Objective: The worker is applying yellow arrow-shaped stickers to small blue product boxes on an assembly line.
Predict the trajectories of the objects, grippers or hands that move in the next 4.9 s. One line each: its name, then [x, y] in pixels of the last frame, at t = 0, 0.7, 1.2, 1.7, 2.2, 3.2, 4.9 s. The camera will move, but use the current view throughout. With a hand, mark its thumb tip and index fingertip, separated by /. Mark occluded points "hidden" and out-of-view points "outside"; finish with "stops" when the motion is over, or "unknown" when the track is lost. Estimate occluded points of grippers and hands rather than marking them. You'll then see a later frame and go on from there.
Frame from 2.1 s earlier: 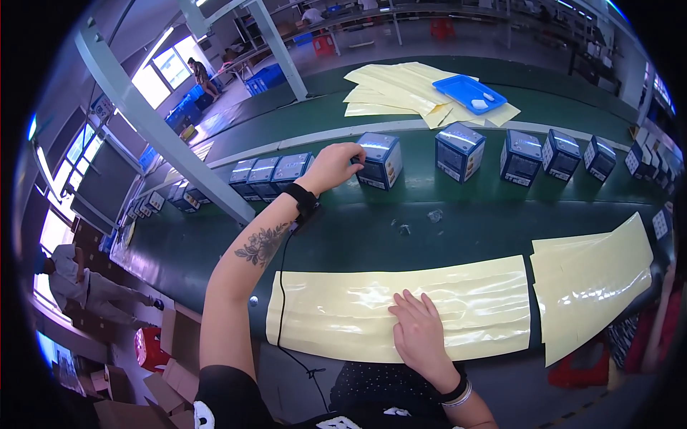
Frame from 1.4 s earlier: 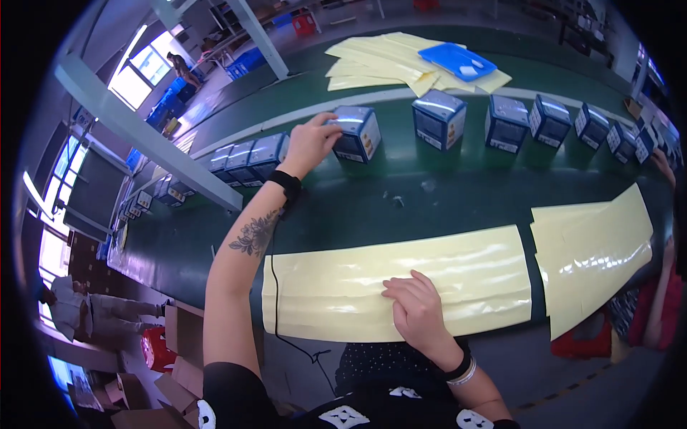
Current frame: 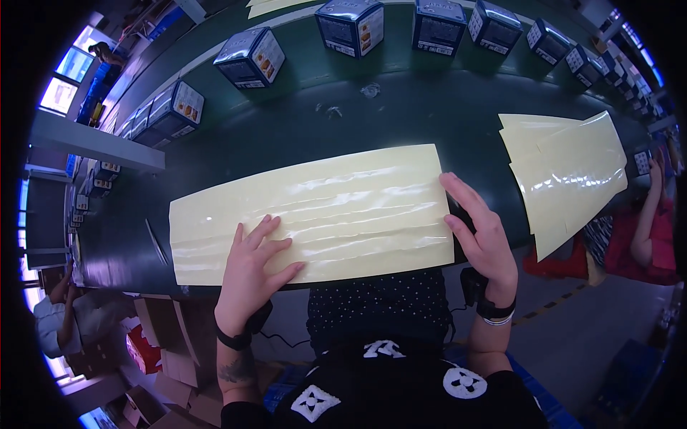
long glossy yellow sticker sheet: [311, 220] [313, 212] [321, 213] [326, 212] [329, 211] [333, 200] [353, 194]
left hand: [296, 268]/[288, 242] [425, 225]/[438, 203] [430, 229]/[442, 208] [441, 227]/[446, 211] [445, 223]/[450, 214] [448, 221]/[448, 214] [310, 61]/[303, 41]
right hand: [453, 210]/[446, 182] [439, 219]/[441, 201] [442, 231]/[448, 204] [444, 241]/[450, 209] [447, 238]/[453, 210] [449, 230]/[458, 193] unknown

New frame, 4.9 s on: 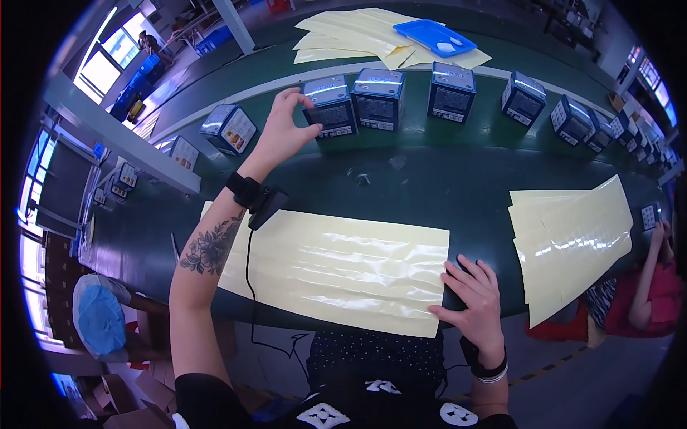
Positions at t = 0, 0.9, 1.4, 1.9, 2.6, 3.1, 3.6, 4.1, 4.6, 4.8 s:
long glossy yellow sticker sheet: [325, 269] [325, 269] [325, 269] [336, 261] [348, 260] [356, 257] [362, 255] [368, 250] stops
left hand: [311, 123]/[307, 101] [311, 109]/[312, 99] [422, 309]/[433, 287] [425, 311]/[432, 302] [433, 302]/[440, 297] [439, 302]/[445, 292] [433, 307]/[448, 295] [348, 174]/[346, 161] [306, 112]/[304, 105] [302, 109]/[301, 102]

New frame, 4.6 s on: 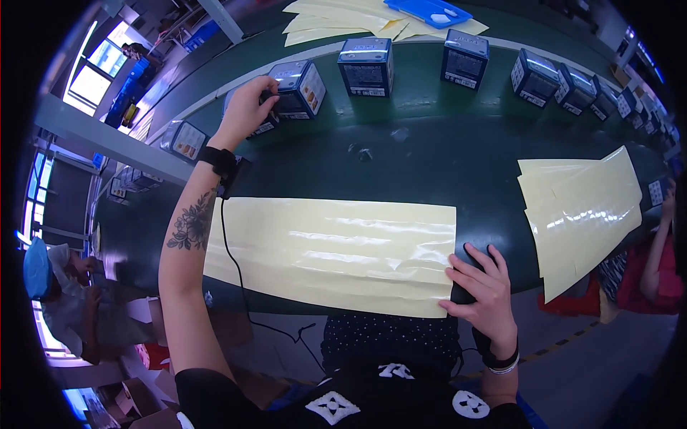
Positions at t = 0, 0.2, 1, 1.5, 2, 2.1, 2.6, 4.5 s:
long glossy yellow sticker sheet: [331, 255] [331, 255] [331, 255] [342, 237] [342, 238] [341, 235] [342, 235] [340, 228]
left hand: [275, 97]/[272, 90] [272, 95]/[270, 87] [337, 177]/[351, 139] [422, 295]/[430, 282] [424, 298]/[433, 290] [424, 300]/[434, 292] [426, 292]/[432, 286] [297, 99]/[297, 93]

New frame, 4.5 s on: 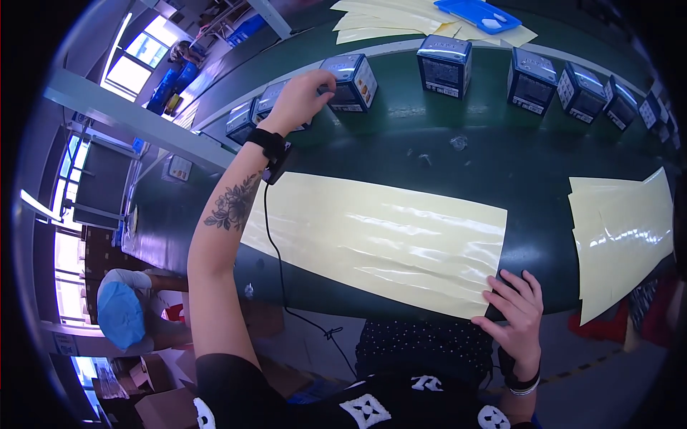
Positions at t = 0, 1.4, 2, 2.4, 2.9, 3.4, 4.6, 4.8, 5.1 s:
long glossy yellow sticker sheet: [370, 240] [415, 225] [440, 272] [445, 277] [456, 278] [482, 278] stops
left hand: [332, 96]/[331, 89] [322, 287]/[322, 251] [362, 283]/[360, 266] [375, 270]/[373, 257] [376, 274]/[374, 272] outside [392, 201]/[385, 175] [382, 100]/[375, 88] [391, 78]/[386, 69]
right hand: [474, 321]/[489, 296] [518, 280]/[519, 261] [387, 274]/[390, 246] [390, 278]/[393, 256] [393, 280]/[397, 260] [406, 272]/[410, 249] [423, 283]/[426, 259] [426, 290]/[429, 266] [430, 292]/[433, 269]

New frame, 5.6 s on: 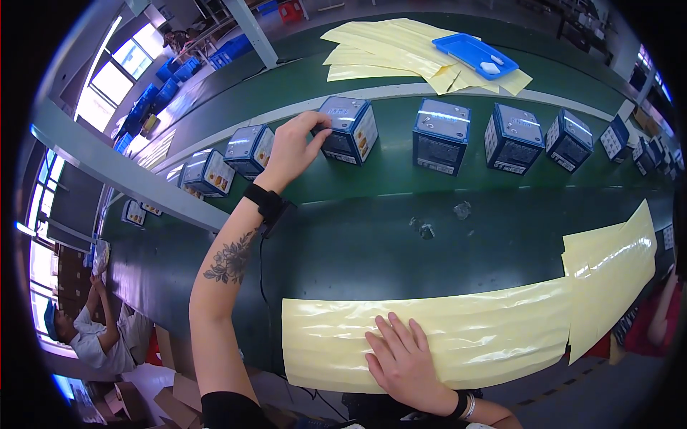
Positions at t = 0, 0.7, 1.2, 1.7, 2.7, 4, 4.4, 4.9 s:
left hand: [328, 133]/[326, 123] [347, 332]/[355, 314] [338, 343]/[347, 332] [337, 345]/[337, 339] [382, 137]/[381, 125] [326, 344]/[328, 333] [319, 345]/[322, 342] [331, 334]/[337, 325]
right hand: [371, 357]/[372, 337] [381, 354]/[388, 323] [383, 351]/[389, 323] [380, 352]/[387, 322] [377, 352]/[384, 323] [382, 350]/[387, 329] [380, 351]/[385, 329] [384, 348]/[390, 323]

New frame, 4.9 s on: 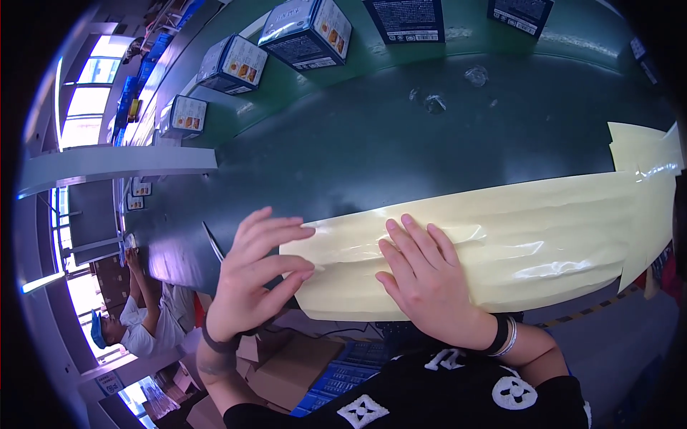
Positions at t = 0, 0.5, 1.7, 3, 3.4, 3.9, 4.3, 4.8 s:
left hand: [307, 271]/[309, 260] [371, 12]/[363, 6] [285, 275]/[285, 246] [328, 193]/[324, 169] [415, 7]/outside outside [365, 11]/outside [401, 208]/[427, 160]
right hand: [386, 276]/[389, 244] [375, 279]/[379, 246] [385, 273]/[387, 241] [385, 266]/[388, 234] [380, 269]/[383, 238] [376, 264]/[380, 234] [364, 263]/[367, 230] [376, 269]/[377, 232]

